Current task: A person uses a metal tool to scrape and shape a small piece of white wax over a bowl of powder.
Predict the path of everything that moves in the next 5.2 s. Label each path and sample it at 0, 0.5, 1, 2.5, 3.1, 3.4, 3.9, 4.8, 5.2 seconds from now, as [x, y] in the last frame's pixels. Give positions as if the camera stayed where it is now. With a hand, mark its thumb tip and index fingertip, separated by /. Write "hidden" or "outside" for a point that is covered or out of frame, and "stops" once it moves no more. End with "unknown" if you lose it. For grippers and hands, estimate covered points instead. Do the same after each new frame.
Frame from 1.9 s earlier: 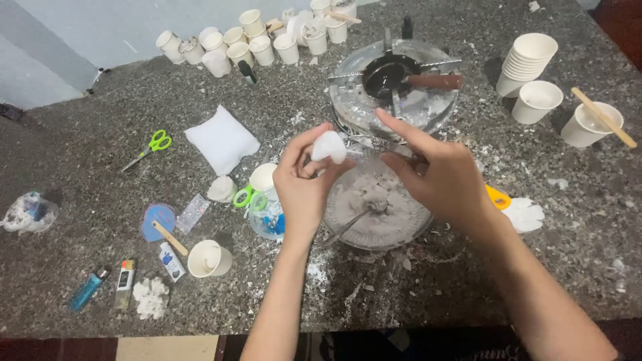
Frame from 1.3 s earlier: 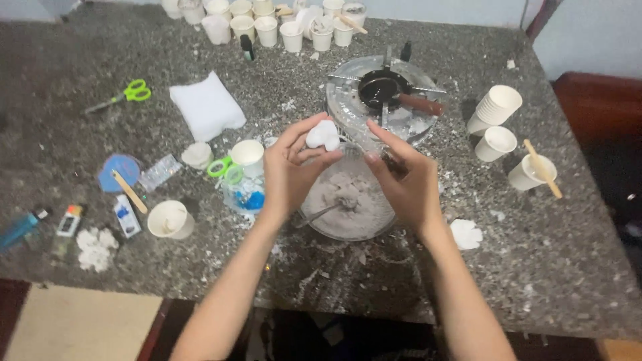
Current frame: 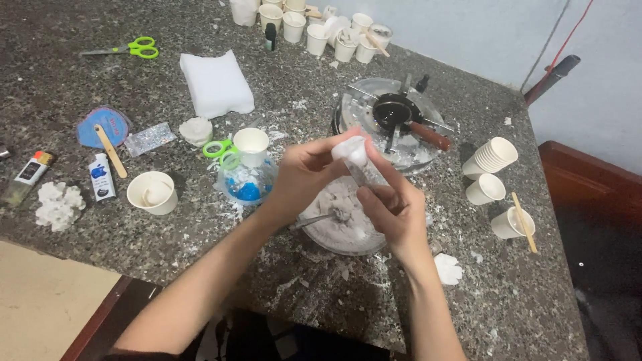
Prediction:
small white wax heart: [350, 150] [348, 149] [345, 151] [342, 149] [336, 147] [335, 147] [334, 146] [330, 134] [335, 140]
utility knife with yellow handle: [383, 193] [375, 192] [373, 194] [368, 195] [363, 193] [362, 193] [361, 193] [375, 192] [368, 194]
left hand: [357, 163]/[357, 129] [357, 163]/[355, 134] [353, 163]/[353, 133] [352, 164]/[351, 128] [346, 162]/[343, 124] [347, 162]/[343, 124] [348, 161]/[341, 122] [328, 134]/[340, 110] [346, 154]/[350, 112]
right hand: [364, 191]/[369, 147] [362, 190]/[369, 151] [358, 190]/[365, 156] [358, 187]/[361, 158] [354, 184]/[358, 154] [353, 182]/[358, 153] [354, 180]/[358, 153] [373, 178]/[373, 140] [359, 184]/[363, 139]

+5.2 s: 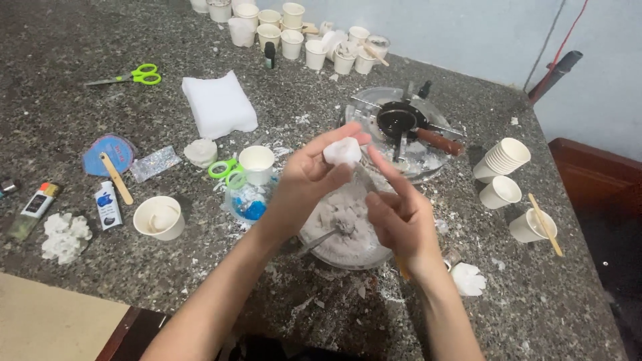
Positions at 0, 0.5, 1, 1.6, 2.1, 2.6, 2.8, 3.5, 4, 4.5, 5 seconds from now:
small white wax heart: [343, 152] [352, 166] [351, 167] [349, 162] [356, 158] [355, 150] [354, 151] [356, 158] [356, 160] [359, 164] [362, 161]
utility knife with yellow handle: [381, 206] [387, 205] [387, 206] [391, 208] [391, 212] [382, 211] [382, 212] [383, 214] [386, 212] [390, 209] [398, 209]
left hand: [356, 166]/[356, 123] [371, 197]/[371, 136] [372, 196]/[373, 139] [365, 194]/[362, 138] [369, 187]/[363, 133] [366, 174]/[366, 123] [366, 175]/[363, 123] [366, 181]/[363, 129] [367, 186]/[364, 134] stops
right hand: [371, 196]/[371, 149] [370, 205]/[371, 157] [370, 203]/[370, 161] [379, 192]/[379, 149] [388, 195]/[379, 157] [374, 196]/[375, 150] [371, 197]/[375, 149] [371, 199]/[377, 150] [376, 197]/[378, 156] [381, 195]/[380, 162] [397, 190]/[393, 149]

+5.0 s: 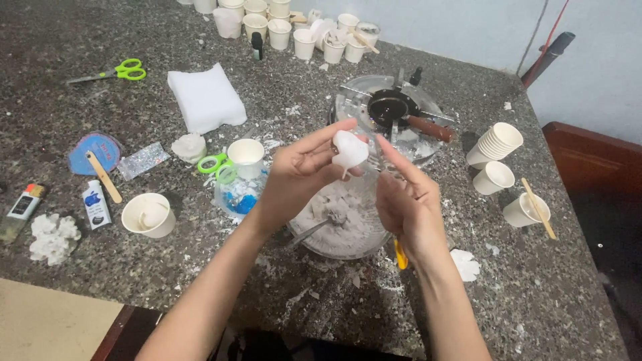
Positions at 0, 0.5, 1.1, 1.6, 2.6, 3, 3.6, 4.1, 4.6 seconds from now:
small white wax heart: [349, 149] [343, 141] [343, 146] [336, 148] [350, 139] [347, 155] [347, 157] stops
utility knife with yellow handle: [388, 197] [380, 197] [378, 197] [376, 207] [377, 202] [377, 199] [385, 194] stops
left hand: [351, 174]/[351, 120] [339, 153]/[343, 110] [339, 162]/[346, 113] [313, 138]/[343, 111] [345, 156]/[344, 115] [357, 170]/[346, 151] [358, 170]/[354, 124] [359, 174]/[355, 131] [354, 170]/[352, 126]
right hand: [386, 177]/[381, 136] [370, 183]/[373, 138] [371, 185]/[368, 146] [372, 194]/[363, 137] [375, 184]/[363, 146] [370, 184]/[363, 145] [363, 185]/[363, 140] [364, 184]/[360, 148] [369, 178]/[360, 146]

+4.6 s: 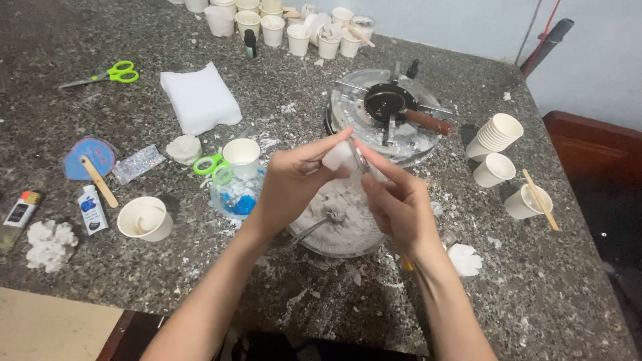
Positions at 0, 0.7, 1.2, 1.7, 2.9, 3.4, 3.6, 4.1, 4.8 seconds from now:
small white wax heart: [339, 157] [327, 141] [329, 150] [326, 152] [328, 163] [326, 166] [326, 168] stops
utility knife with yellow handle: [380, 196] [379, 196] [371, 193] [372, 193] [368, 198] [368, 196] [367, 197] stops
left hand: [350, 168]/[347, 123] [313, 128]/[336, 118] [347, 173]/[345, 134] [340, 163]/[341, 144] [340, 179]/[339, 145] [345, 176]/[335, 150] [349, 183]/[336, 155] [346, 182]/[335, 158] [344, 181]/[333, 157]
right hand: [366, 176]/[356, 144] [367, 175]/[364, 132] [355, 185]/[353, 139] [352, 189]/[346, 146] [345, 203]/[345, 148] [347, 201]/[343, 157] [345, 202]/[342, 160] [342, 200]/[338, 163] [346, 199]/[339, 166]

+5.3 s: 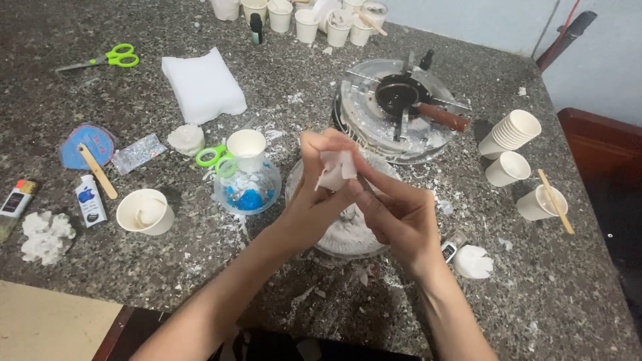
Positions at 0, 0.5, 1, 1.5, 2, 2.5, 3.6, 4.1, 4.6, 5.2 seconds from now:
small white wax heart: [336, 168] [335, 170] [330, 146] [341, 152] [335, 143] [343, 145] [343, 143] [334, 142] stops
utility knife with yellow handle: [377, 198] [380, 197] [390, 185] [397, 200] [381, 194] [397, 195] [389, 185] [386, 189] [387, 191] [390, 191]
left hand: [353, 182]/[342, 158] [362, 184]/[347, 157] [374, 178]/[332, 125] [362, 164]/[345, 125] [370, 179]/[349, 118] [364, 176]/[358, 115] [353, 172]/[354, 103] [344, 163]/[347, 118] [350, 157]/[349, 120] [356, 158]/[349, 110]
right hand: [360, 194]/[353, 161] [360, 189]/[353, 157] [378, 179]/[382, 131] [388, 172]/[377, 138] [372, 186]/[366, 143] [370, 193]/[369, 136] [364, 184]/[354, 134] [359, 186]/[352, 132] [357, 187]/[350, 138] [369, 169]/[358, 128]

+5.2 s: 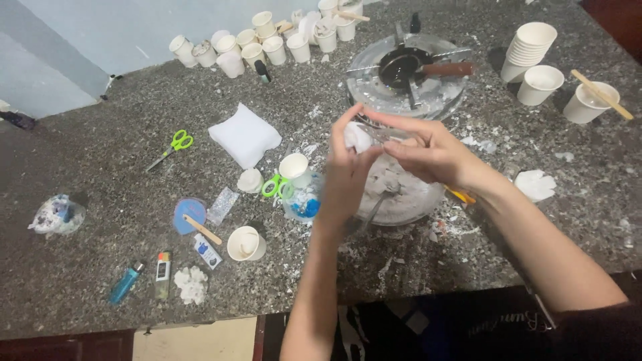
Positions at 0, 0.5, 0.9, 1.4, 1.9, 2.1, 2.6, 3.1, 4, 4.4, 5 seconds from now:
small white wax heart: [357, 137] [359, 135] [360, 131] [370, 126] [375, 129] [372, 131] [369, 125] [376, 130] [356, 123] [359, 125] [363, 127]
utility knife with yellow handle: [413, 153] [428, 136] [426, 134] [423, 144] [426, 148] [427, 145] [427, 142] [426, 144] [432, 149] [422, 149] [419, 147]
left hand: [375, 141]/[356, 106] [384, 150]/[353, 116] [373, 146]/[355, 119] [363, 139]/[362, 107] [371, 143]/[363, 114] [375, 143]/[357, 120] [378, 137]/[360, 117] [378, 143]/[368, 116] [354, 136]/[343, 116] [370, 135]/[353, 111] [383, 143]/[368, 103]
right hand: [389, 144]/[368, 116] [399, 123]/[385, 99] [395, 130]/[380, 108] [397, 130]/[388, 131] [393, 138]/[389, 141] [397, 136]/[394, 139] [398, 131]/[386, 132] [393, 141]/[398, 154] [421, 101]/[414, 163] [407, 124]/[406, 161] [394, 143]/[378, 110]

